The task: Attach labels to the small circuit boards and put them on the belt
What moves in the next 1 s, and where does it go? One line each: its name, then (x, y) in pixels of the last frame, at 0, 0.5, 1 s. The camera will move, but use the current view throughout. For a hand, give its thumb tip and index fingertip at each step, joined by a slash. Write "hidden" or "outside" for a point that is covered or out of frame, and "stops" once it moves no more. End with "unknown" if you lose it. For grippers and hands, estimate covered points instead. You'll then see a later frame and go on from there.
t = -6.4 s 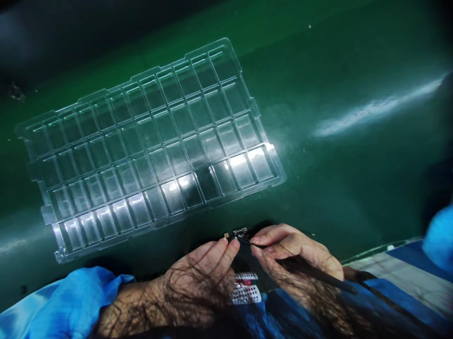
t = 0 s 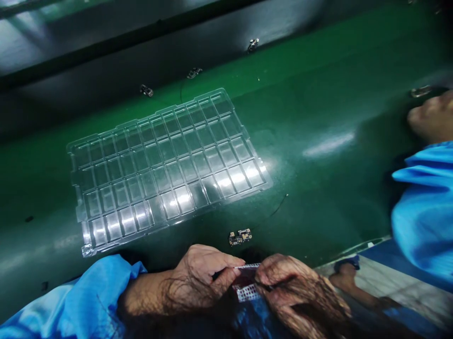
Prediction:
left hand: (238, 270)/(247, 269) (241, 275)/(246, 271) (231, 278)/(238, 260)

